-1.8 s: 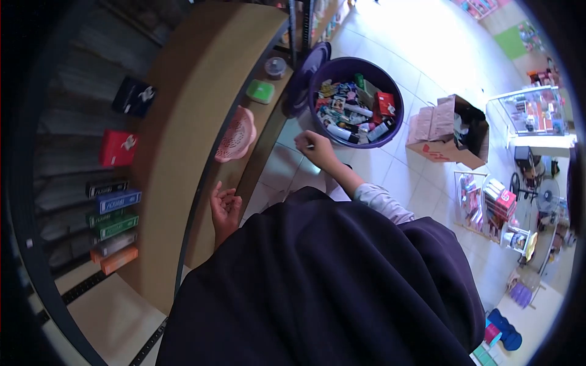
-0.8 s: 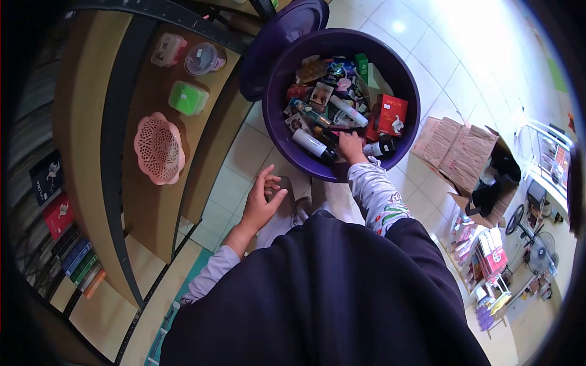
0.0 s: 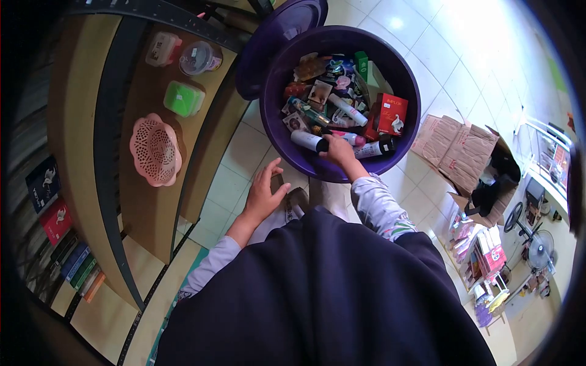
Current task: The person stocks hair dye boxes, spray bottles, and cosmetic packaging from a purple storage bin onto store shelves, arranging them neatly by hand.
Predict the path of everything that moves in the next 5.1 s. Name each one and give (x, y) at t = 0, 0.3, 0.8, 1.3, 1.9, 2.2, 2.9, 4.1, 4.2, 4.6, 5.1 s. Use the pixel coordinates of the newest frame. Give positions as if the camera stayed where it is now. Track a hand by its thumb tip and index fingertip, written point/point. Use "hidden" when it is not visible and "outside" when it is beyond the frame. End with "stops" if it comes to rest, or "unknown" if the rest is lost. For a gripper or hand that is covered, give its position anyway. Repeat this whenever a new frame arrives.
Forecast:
white spray can with black cap: (309, 141) (313, 177) (289, 185) (255, 208) (154, 307) (139, 324) (124, 318) (127, 313) stops
white spray can with black cap: (373, 148) (373, 148) (370, 149) (367, 154) (266, 221) (122, 304) (114, 310) (112, 304) stops
left hand: (287, 186)/(278, 159) (306, 195)/(301, 149) (297, 212)/(289, 185) (265, 235)/(256, 208) (161, 321)/(149, 304) (147, 330)/(138, 326) (128, 319)/(123, 319) (135, 312)/(130, 313) stops
right hand: (322, 156)/(325, 139) (340, 185)/(324, 163) (388, 148)/(401, 138) (375, 166)/(383, 153) (280, 258)/(288, 232) (132, 328)/(112, 314) (111, 316)/(104, 315) (125, 312)/(114, 303) (124, 306)/(113, 298) stops

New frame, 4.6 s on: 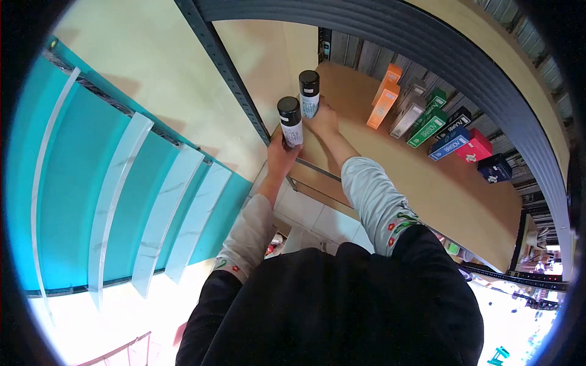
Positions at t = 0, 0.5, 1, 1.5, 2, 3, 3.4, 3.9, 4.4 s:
white spray can with black cap: (291, 123) (291, 121) (302, 104) stops
white spray can with black cap: (309, 94) (310, 92) (318, 80) stops
left hand: (300, 146)/(290, 130) (300, 143)/(290, 129) (308, 128)/(300, 117) (308, 127)/(299, 114) (320, 150)/(294, 130) (415, 263)/(430, 252) (422, 296)/(436, 288) (407, 302)/(418, 292) (408, 303)/(419, 293)
right hand: (303, 117)/(317, 100) (305, 116)/(317, 99) (311, 104)/(325, 90) (312, 101)/(325, 86) (346, 145)/(353, 134) (432, 303)/(431, 304) (431, 322)/(432, 324) (446, 310)/(450, 306) (442, 314)/(442, 312)

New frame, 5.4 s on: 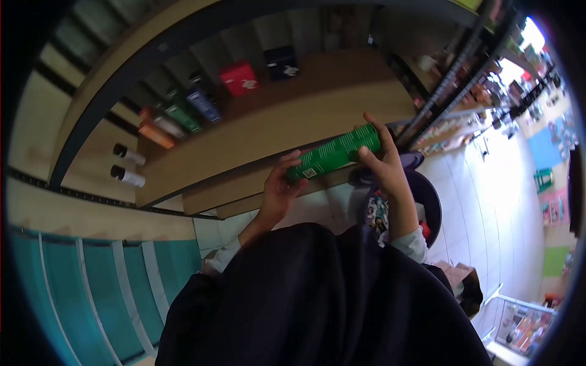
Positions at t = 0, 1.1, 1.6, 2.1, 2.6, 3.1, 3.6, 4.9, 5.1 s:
green hair dye box: (333, 154) (176, 153) hidden hidden hidden hidden hidden hidden hidden
orange hair dye box: (157, 135) (157, 135) (157, 135) (157, 135) (157, 135) (157, 135) (157, 135) (156, 155) (156, 155)
left hand: (306, 180)/(297, 154) (183, 199)/(158, 185) (177, 219)/(157, 215) (176, 231)/(156, 232) (177, 221)/(157, 221) (178, 224)/(159, 223) (168, 161)/(153, 157) (170, 167)/(165, 158) (169, 168)/(164, 160)
right hand: (359, 148)/(367, 118) (172, 139)/(180, 118) (186, 64)/(189, 50) (188, 69)/(192, 59) (189, 70)/(192, 62) (186, 67)/(189, 60) (185, 157)/(187, 143) (179, 141)/(184, 124) (177, 140)/(184, 130)

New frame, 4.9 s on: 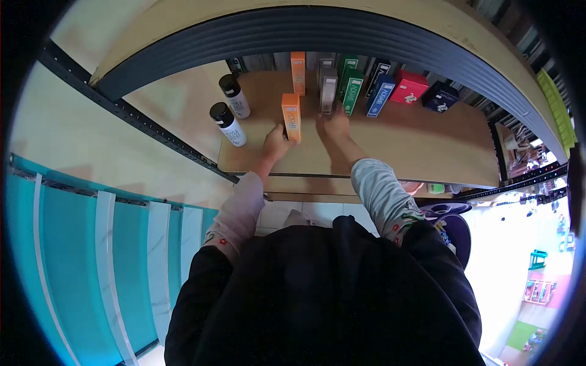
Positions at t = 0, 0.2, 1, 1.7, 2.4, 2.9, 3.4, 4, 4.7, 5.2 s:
gray hair dye box: (328, 91) (328, 91) (332, 124) (331, 123) (327, 121) (324, 121) stops
green hair dye box: (353, 92) (353, 92) (353, 92) (353, 92) (353, 92) (353, 92) (352, 93) (351, 123) stops
left hand: (299, 139)/(291, 125) (297, 140)/(289, 127) (299, 143)/(292, 130) (267, 130)/(266, 112) (295, 146)/(286, 122) (296, 145)/(288, 127) stops
right hand: (322, 114)/(338, 100) (319, 113)/(330, 105) (325, 147)/(331, 133) (367, 118)/(368, 106) (325, 146)/(329, 128) (322, 147)/(326, 128) (348, 113)/(357, 99) (346, 145)/(352, 128) (349, 144)/(353, 125) (372, 113)/(379, 97)

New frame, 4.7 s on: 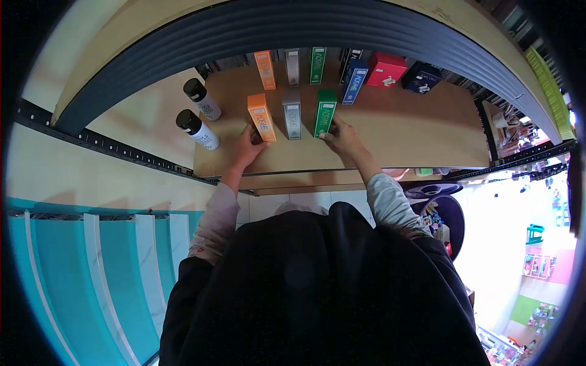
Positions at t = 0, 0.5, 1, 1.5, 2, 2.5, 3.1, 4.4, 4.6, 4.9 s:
orange hair dye box: (266, 70) (266, 70) (266, 70) (266, 70) (266, 70) (266, 70) (266, 70) (262, 88) stops
blue hair dye box: (354, 82) (354, 83) (354, 110) (352, 115) stops
left hand: (267, 143)/(259, 126) (269, 143)/(261, 125) (269, 144)/(261, 124) (269, 144)/(261, 125) (268, 144)/(260, 126) (269, 144)/(260, 125) (245, 139)/(245, 118) (259, 112)/(261, 108) stops
right hand: (323, 136)/(327, 116) (348, 100)/(355, 83) (349, 132)/(352, 116) (348, 136)/(351, 117) (363, 118)/(354, 106) (346, 140)/(347, 121) (357, 89)/(357, 82) (405, 175)/(408, 168) (407, 176)/(410, 169) (410, 171)/(412, 165)

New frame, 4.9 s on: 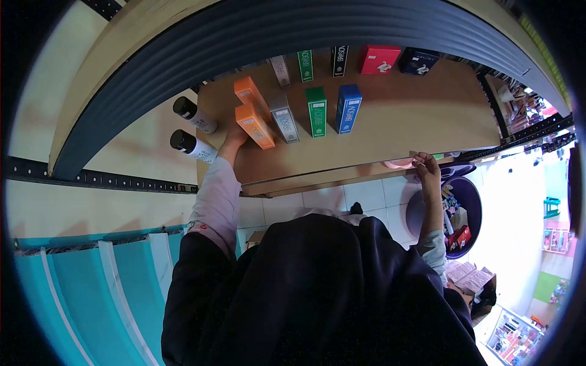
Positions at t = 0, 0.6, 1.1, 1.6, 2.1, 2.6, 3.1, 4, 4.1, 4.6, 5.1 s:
gray hair dye box: (280, 70) (280, 70) (273, 71) (274, 86) (272, 96) (277, 84) stops
green hair dye box: (306, 66) (306, 66) (306, 66) (306, 66) (306, 66) (306, 66) (304, 62) (307, 86) (307, 85) (308, 79) (308, 79)
left hand: (253, 118)/(255, 114) (253, 123)/(248, 111) (250, 173)/(233, 159) (244, 178)/(228, 165) (245, 180)/(230, 166) stops
right hand: (417, 161)/(419, 154) (400, 88)/(399, 77) (274, 50)/(263, 36) (268, 77)/(254, 60) (269, 87)/(254, 70) (269, 60)/(262, 40) (302, 51)/(300, 35) (311, 79)/(302, 62) (311, 80)/(303, 63) unknown

